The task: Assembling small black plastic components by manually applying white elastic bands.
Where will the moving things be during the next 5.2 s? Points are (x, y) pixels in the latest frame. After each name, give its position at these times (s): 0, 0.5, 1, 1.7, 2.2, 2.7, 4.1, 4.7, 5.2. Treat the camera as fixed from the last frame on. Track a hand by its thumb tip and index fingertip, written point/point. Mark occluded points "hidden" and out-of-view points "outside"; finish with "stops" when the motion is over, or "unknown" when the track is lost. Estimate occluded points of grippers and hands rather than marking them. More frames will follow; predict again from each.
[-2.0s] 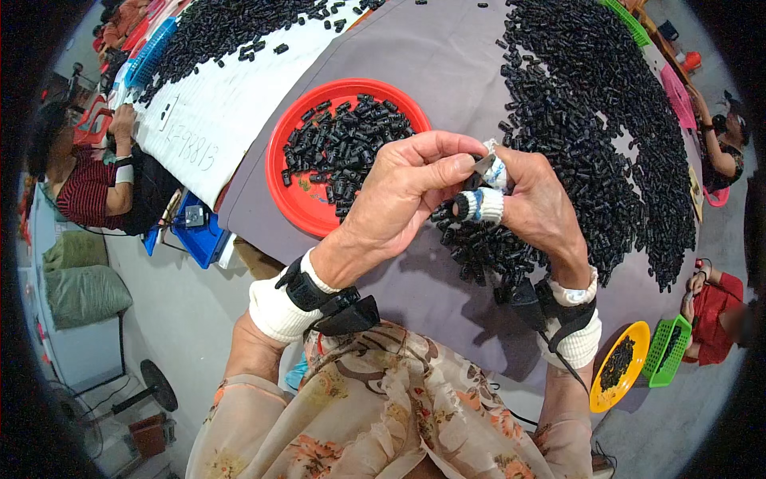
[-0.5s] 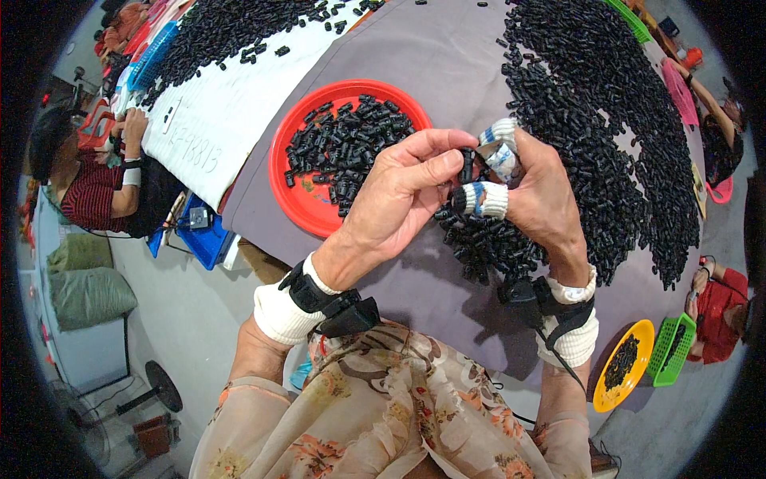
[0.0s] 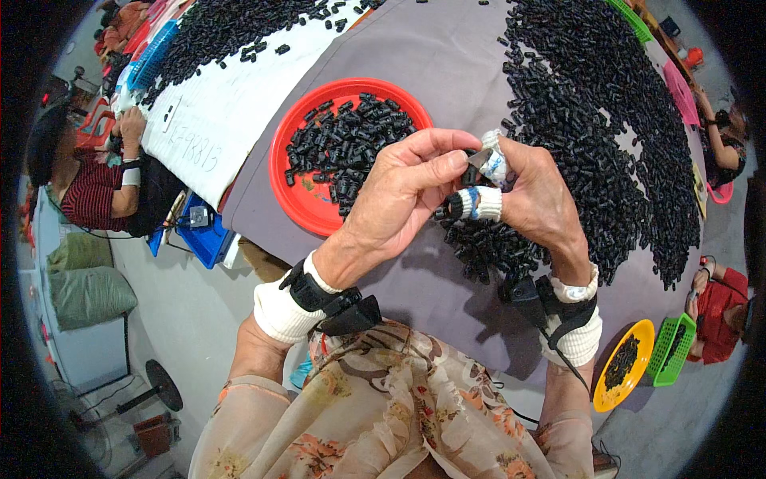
small metal blade with cloth-wrapped handle: (491, 164) (490, 165) (509, 169) (504, 171) (490, 166) (515, 163) (543, 195) (531, 200) (554, 200)
small black plastic cylinder: (468, 171) (467, 171) (475, 165) (461, 165) (465, 174) (411, 149) (347, 152) (362, 165) hidden
left hand: (459, 152)/(474, 141) (460, 153)/(474, 141) (458, 155)/(468, 135) (444, 154)/(464, 138) (455, 155)/(472, 144) (397, 142)/(414, 126) (336, 140)/(349, 131) (350, 148)/(365, 145) (431, 212)/(434, 207)
right hand: (459, 195)/(481, 175) (462, 191)/(481, 172) (466, 191)/(479, 142) (466, 200)/(485, 162) (465, 198)/(482, 172) (480, 189)/(495, 172) (522, 208)/(523, 201) (508, 216)/(513, 208) (531, 211)/(533, 204)

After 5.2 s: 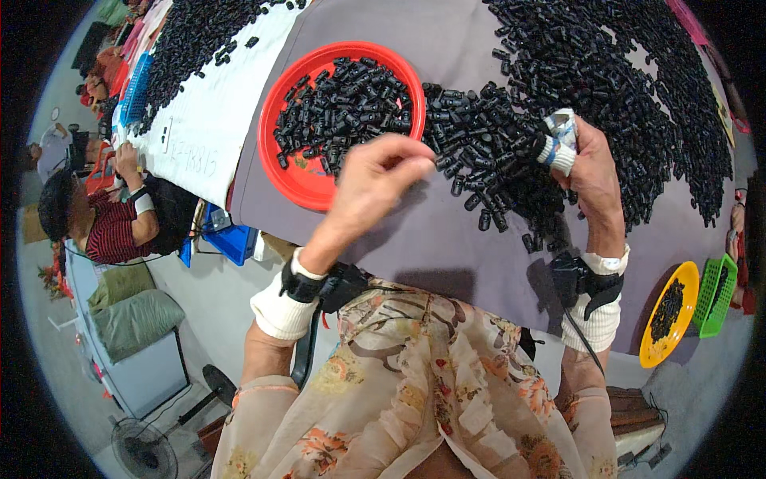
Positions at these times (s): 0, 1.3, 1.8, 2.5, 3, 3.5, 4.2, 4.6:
small metal blade with cloth-wrapped handle: (563, 127) (459, 42) (439, 38) (452, 52) (449, 60) (460, 70) stops
small black plastic cylinder: hidden (406, 49) (400, 59) (420, 70) (423, 78) (431, 86) stops
left hand: (423, 165)/(427, 158) (380, 38)/(416, 25) (368, 41)/(403, 28) (393, 49)/(425, 40) (397, 49)/(431, 44) (412, 60)/(440, 55) (407, 48)/(438, 49) (407, 52)/(438, 53)
right hand: (539, 144)/(540, 135) (427, 96)/(458, 69) (412, 97)/(443, 66) (421, 94)/(456, 71) (422, 97)/(451, 75) (432, 105)/(460, 85) (432, 114)/(463, 85) (431, 114)/(462, 89)

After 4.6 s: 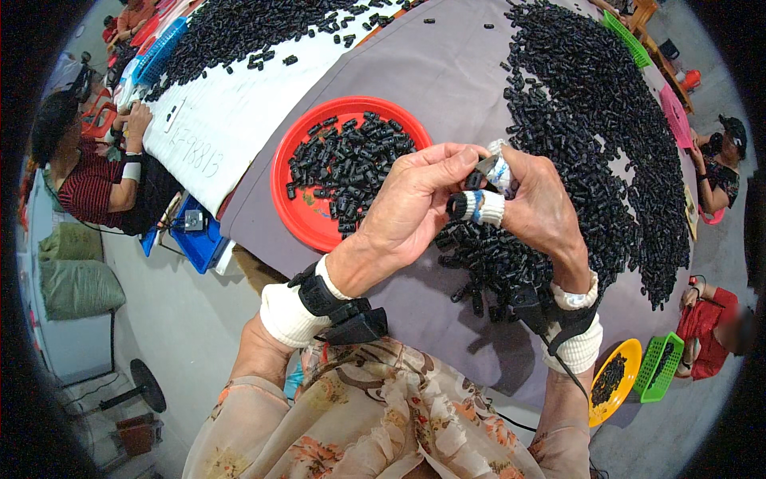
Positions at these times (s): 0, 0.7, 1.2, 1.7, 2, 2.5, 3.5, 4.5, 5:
small metal blade with cloth-wrapped handle: (496, 171) (506, 171) (507, 176) (512, 173) (497, 174) (493, 177) (490, 183) (491, 182) (509, 179)
left hand: (466, 150)/(483, 155) (458, 150)/(475, 144) (472, 168)/(481, 145) (466, 161)/(483, 146) (463, 165)/(480, 153) (465, 167)/(481, 157) (470, 169)/(482, 159) (466, 169)/(479, 158) (463, 166)/(474, 150)
right hand: (462, 200)/(487, 186) (463, 196)/(482, 150) (471, 195)/(485, 157) (470, 193)/(495, 163) (464, 205)/(490, 182) (463, 211)/(488, 191) (467, 200)/(485, 191) (465, 205)/(487, 189) (471, 202)/(484, 156)

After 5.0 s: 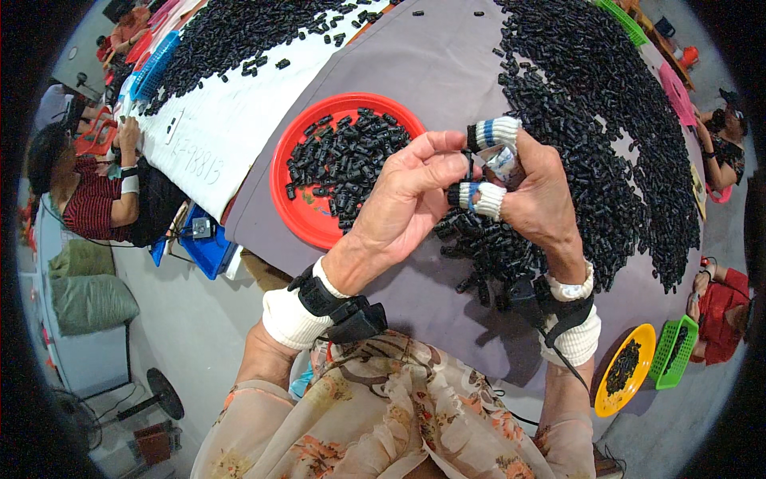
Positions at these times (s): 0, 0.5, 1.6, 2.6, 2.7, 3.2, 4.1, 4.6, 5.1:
small metal blade with cloth-wrapped handle: (503, 163) (501, 162) (491, 167) (495, 169) (493, 172) (484, 171) (500, 162) (500, 166) (506, 167)
left hand: (453, 153)/(464, 137) (451, 152)/(465, 135) (458, 161)/(476, 147) (457, 163)/(474, 152) (459, 163)/(477, 152) (455, 159)/(471, 150) (448, 154)/(467, 137) (448, 154)/(466, 144) (451, 158)/(470, 137)
right hand: (465, 189)/(474, 141) (462, 188)/(472, 142) (461, 198)/(485, 175) (465, 201)/(485, 179) (466, 204)/(487, 181) (460, 197)/(477, 178) (457, 191)/(467, 144) (463, 191)/(473, 146) (467, 188)/(484, 148)

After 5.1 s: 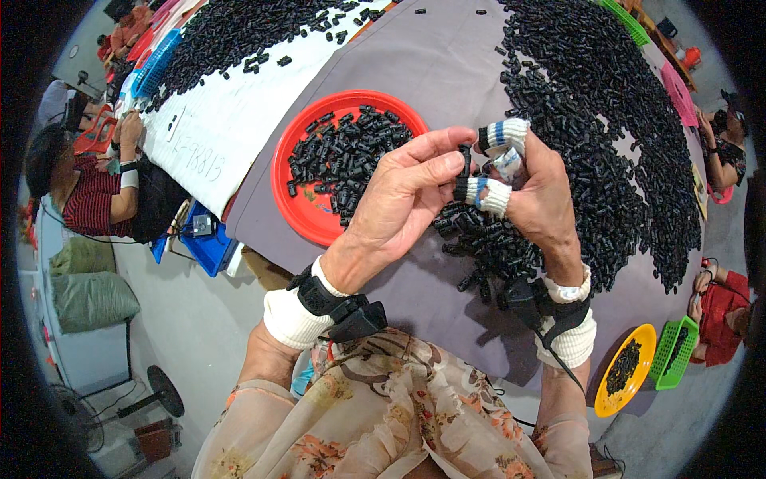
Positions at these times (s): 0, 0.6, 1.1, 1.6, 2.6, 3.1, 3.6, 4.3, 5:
small metal blade with cloth-wrapped handle: (506, 164) (486, 163) (484, 166) (485, 165) (490, 170) (490, 168) (486, 170) (503, 165) (499, 168)
small black plastic cylinder: (464, 162) (464, 168) (463, 171) (465, 174) (468, 179) (469, 174) (467, 173) (466, 167) (459, 167)
right hand: (467, 185)/(484, 145) (458, 195)/(482, 169) (457, 194)/(480, 174) (456, 195)/(482, 174) (458, 202)/(486, 182) (458, 196)/(484, 178) (457, 194)/(478, 175) (461, 196)/(467, 139) (452, 194)/(464, 144)

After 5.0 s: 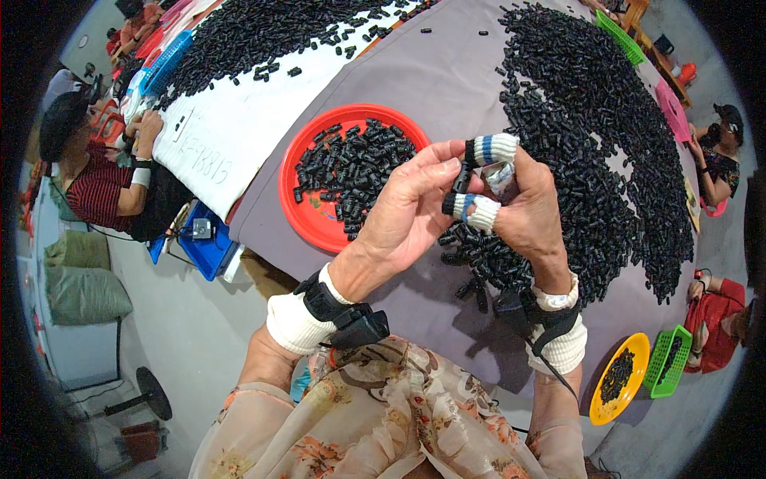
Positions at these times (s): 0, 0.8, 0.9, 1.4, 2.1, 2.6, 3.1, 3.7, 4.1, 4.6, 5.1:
small metal blade with cloth-wrapped handle: (499, 177) (506, 179) (506, 178) (509, 184) (506, 200) (516, 177) (495, 185) (490, 188) (490, 190) (491, 194) (491, 188)
small black plastic cylinder: (463, 176) (463, 175) (459, 173) (460, 177) (463, 200) (463, 188) (469, 192) (471, 197) stops
left hand: (450, 165)/(466, 148) (450, 169)/(470, 146) (444, 170)/(464, 147) (431, 157)/(448, 152) (450, 183)/(471, 180) (451, 183)/(466, 165) (456, 188)/(470, 164) (459, 181)/(476, 168) (461, 183)/(478, 171) (467, 189)/(481, 174) (467, 186)/(480, 169)
right hand: (456, 201)/(468, 155) (460, 203)/(481, 152) (460, 202)/(484, 151) (470, 199)/(477, 165) (476, 212)/(476, 186) (483, 200)/(498, 181) (466, 221)/(483, 197) (463, 216)/(481, 195) (461, 216)/(475, 196) (464, 217)/(471, 198) (461, 223)/(479, 196)

